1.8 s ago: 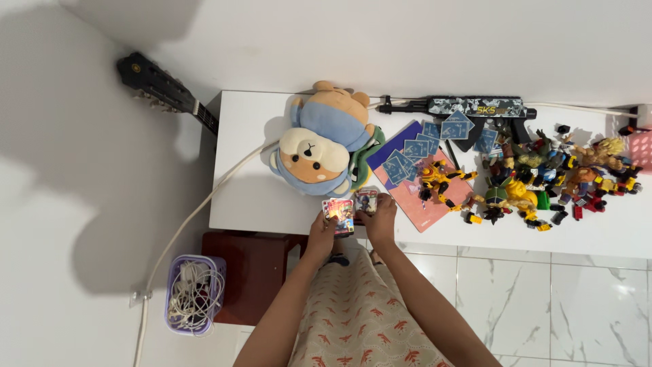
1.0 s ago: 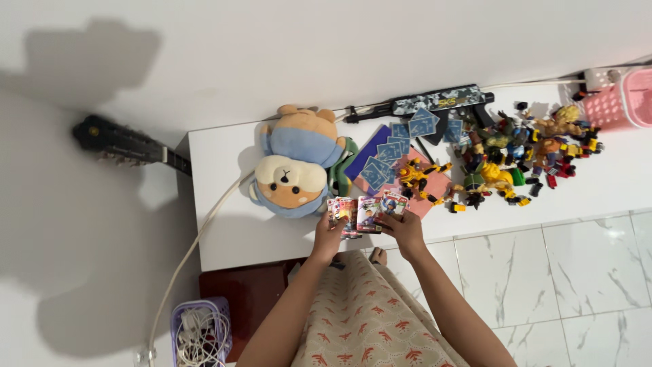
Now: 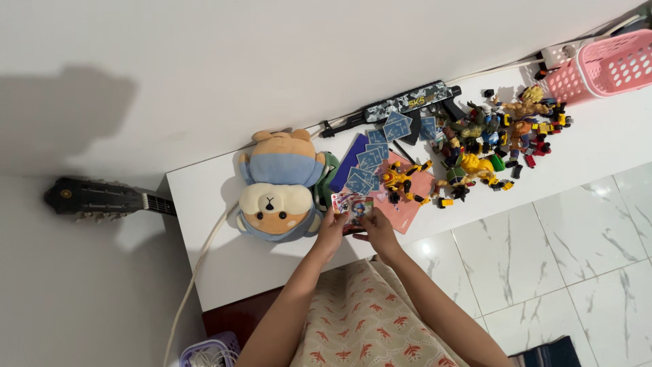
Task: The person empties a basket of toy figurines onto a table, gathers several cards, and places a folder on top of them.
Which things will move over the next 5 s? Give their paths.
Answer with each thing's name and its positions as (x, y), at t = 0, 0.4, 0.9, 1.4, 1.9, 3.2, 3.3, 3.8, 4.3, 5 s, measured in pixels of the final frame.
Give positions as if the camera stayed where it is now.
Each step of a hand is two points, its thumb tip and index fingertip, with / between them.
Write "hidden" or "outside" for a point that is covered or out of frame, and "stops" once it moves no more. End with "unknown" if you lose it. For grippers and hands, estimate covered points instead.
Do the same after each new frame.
stack of red-bordered trading cards: (352, 213) (348, 215) (359, 208) (412, 202) (481, 190) (513, 168) (534, 166) (582, 143) (603, 133) (601, 134)
left hand: (345, 213)/(347, 205) (343, 204)/(352, 203) (344, 180)/(370, 198) (392, 179)/(417, 191) (455, 171)/(479, 181) (505, 168)/(497, 171) (511, 170)/(504, 173) (544, 159)/(543, 164) (565, 148)/(562, 153) (434, 188)/(436, 183)
right hand: (363, 219)/(364, 218) (354, 217)/(351, 211) (353, 238)/(368, 181) (414, 229)/(421, 177) (490, 215)/(502, 166) (529, 165)/(524, 164) (549, 162)/(544, 164) (599, 139)/(595, 136) (614, 134)/(621, 125) (479, 160)/(473, 158)

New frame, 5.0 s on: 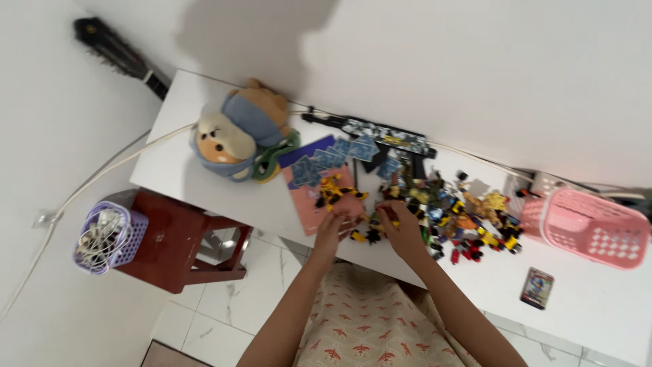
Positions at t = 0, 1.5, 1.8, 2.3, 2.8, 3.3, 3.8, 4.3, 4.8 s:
stack of small blue-backed cards: (305, 172) (298, 163) (295, 172) (276, 173) (283, 172) (286, 173) (284, 169) (285, 172) (280, 178)
left hand: (340, 216)/(348, 215) (299, 183)/(289, 143) (292, 169)/(306, 167) (275, 169)/(285, 162) (284, 172)/(290, 164) (285, 171)/(292, 160) (284, 167)/(298, 162) (289, 176)/(297, 173) (279, 177)/(282, 169)
right hand: (381, 213)/(379, 210) (304, 169)/(309, 165) (300, 175)/(303, 172) (306, 175)/(313, 160) (315, 172)/(319, 163) (300, 174)/(302, 165) (285, 184)/(288, 168) (285, 185)/(291, 167) (306, 180)/(308, 164)

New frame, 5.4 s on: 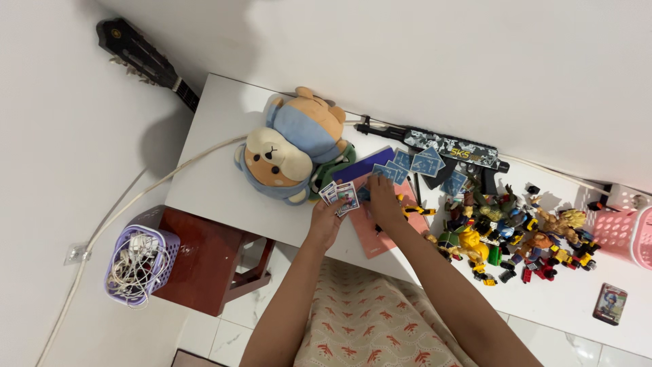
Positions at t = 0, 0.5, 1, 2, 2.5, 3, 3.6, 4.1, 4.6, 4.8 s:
stack of small blue-backed cards: (341, 197) (348, 194) (347, 193) (341, 196) (349, 195) (355, 198) (353, 195) (359, 189) (361, 192) (369, 191)
left hand: (343, 200)/(341, 185) (346, 194)/(349, 178) (346, 193)/(349, 183) (337, 196)/(339, 188) (345, 194)/(352, 186) (354, 196)/(359, 191) (351, 194)/(351, 189) (356, 186)/(363, 183) (357, 188)/(367, 185) (362, 188)/(373, 185)
right hand: (367, 202)/(368, 187) (368, 191)/(372, 183) (365, 195)/(366, 186) (362, 199)/(369, 190) (363, 203)/(361, 190) (359, 208)/(364, 193) (391, 184)/(392, 172) (385, 188)/(390, 167) (388, 185)/(391, 177) (380, 197)/(380, 183)

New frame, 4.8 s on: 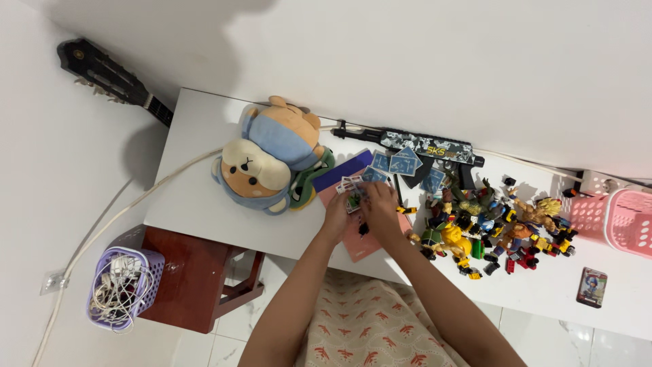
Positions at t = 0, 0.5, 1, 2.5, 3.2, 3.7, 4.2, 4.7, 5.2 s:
stack of small blue-backed cards: (351, 195) (347, 194) (343, 198) (337, 196) (339, 197) (354, 197) (360, 195) (365, 196) (387, 185)
small blue-backed card: (375, 176) (375, 176) (375, 176) (356, 186) (357, 191) hidden hidden hidden hidden
pair of small blue-backed cards: (404, 162) (404, 162) (404, 162) (404, 162) (404, 162) (404, 162) (404, 164) (409, 168) (425, 172)
left hand: (345, 192)/(356, 188) (342, 192)/(352, 189) (339, 196)/(348, 190) (334, 194)/(338, 189) (335, 194)/(342, 189) (343, 192)/(356, 193) (358, 196)/(363, 196) (362, 195)/(368, 193) (385, 187)/(394, 184)
right hand: (362, 200)/(361, 187) (359, 196)/(360, 188) (373, 191)/(380, 172) (365, 195)/(359, 175) (365, 191)/(368, 184) (369, 195)/(365, 195) (394, 178)/(397, 166) (405, 181)/(414, 163) (416, 182)/(419, 177)

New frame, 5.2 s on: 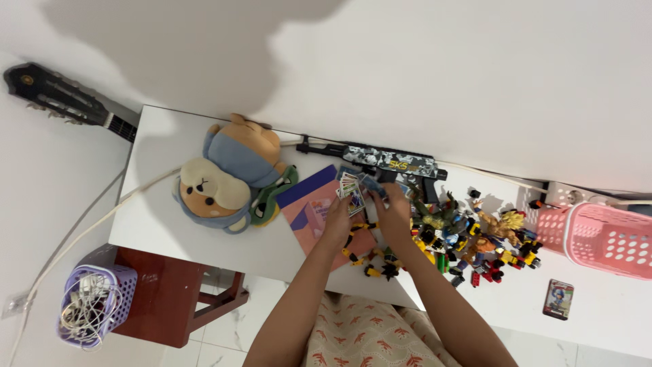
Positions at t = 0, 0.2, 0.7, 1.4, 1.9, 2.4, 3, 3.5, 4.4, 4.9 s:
stack of small blue-backed cards: (350, 194) (360, 194) (362, 194) (337, 203) (325, 204) (318, 208) (311, 204) (313, 207) (361, 219) (375, 227)
pair of small blue-backed cards: (372, 186) (369, 189) (369, 195) (343, 208) hidden hidden hidden hidden hidden hidden
small blue-backed card: (346, 172) (346, 172) (346, 172) (346, 172) (346, 172) (346, 172) (340, 173) (343, 177) (363, 218) hidden
left hand: (348, 197)/(358, 193) (352, 196)/(362, 192) (356, 193)/(372, 190) (326, 201)/(340, 195) (318, 198)/(335, 199) (314, 201)/(327, 200) (310, 197)/(324, 195) (312, 193)/(320, 191) (356, 195)/(375, 206) (376, 213)/(386, 218)
right hand: (374, 192)/(376, 187) (372, 202)/(373, 196) (367, 222)/(366, 203) (355, 225)/(352, 217) (322, 234)/(321, 218) (308, 230)/(321, 175) (339, 188)/(336, 164) (342, 186)/(340, 170) (365, 209)/(362, 193) (383, 219)/(389, 188)

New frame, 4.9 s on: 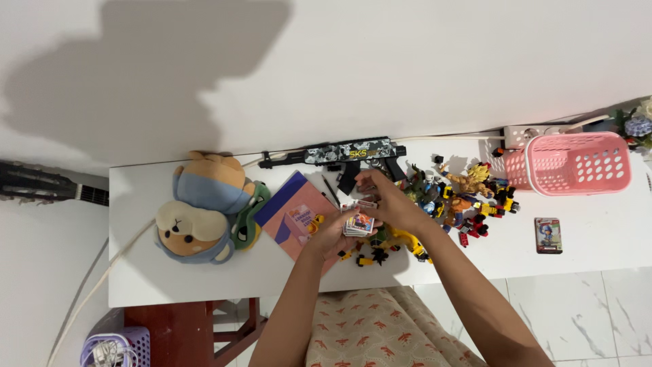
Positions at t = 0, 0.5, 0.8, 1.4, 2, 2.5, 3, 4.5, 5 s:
stack of small blue-backed cards: (359, 220) (361, 205) (357, 207) (354, 210) (351, 209) (349, 214) (338, 214) (345, 204) (384, 204)
small blue-backed card: (372, 179) (375, 178) (371, 180) (377, 165) (355, 209) hidden hidden hidden hidden
left hand: (356, 207)/(368, 209) (362, 200)/(363, 184) (358, 203)/(354, 190) (350, 204)/(348, 186) (348, 201)/(349, 187) (344, 202)/(349, 194) (340, 210)/(343, 194) (334, 185)/(352, 194) (372, 180)/(390, 198)
right hand: (361, 211)/(358, 180) (394, 176)/(383, 167) (387, 178)/(372, 165) (382, 172)/(380, 163) (388, 200)/(377, 187) (373, 215)/(385, 192) (382, 205)/(401, 176) (343, 224)/(342, 185) (380, 226)/(388, 187)

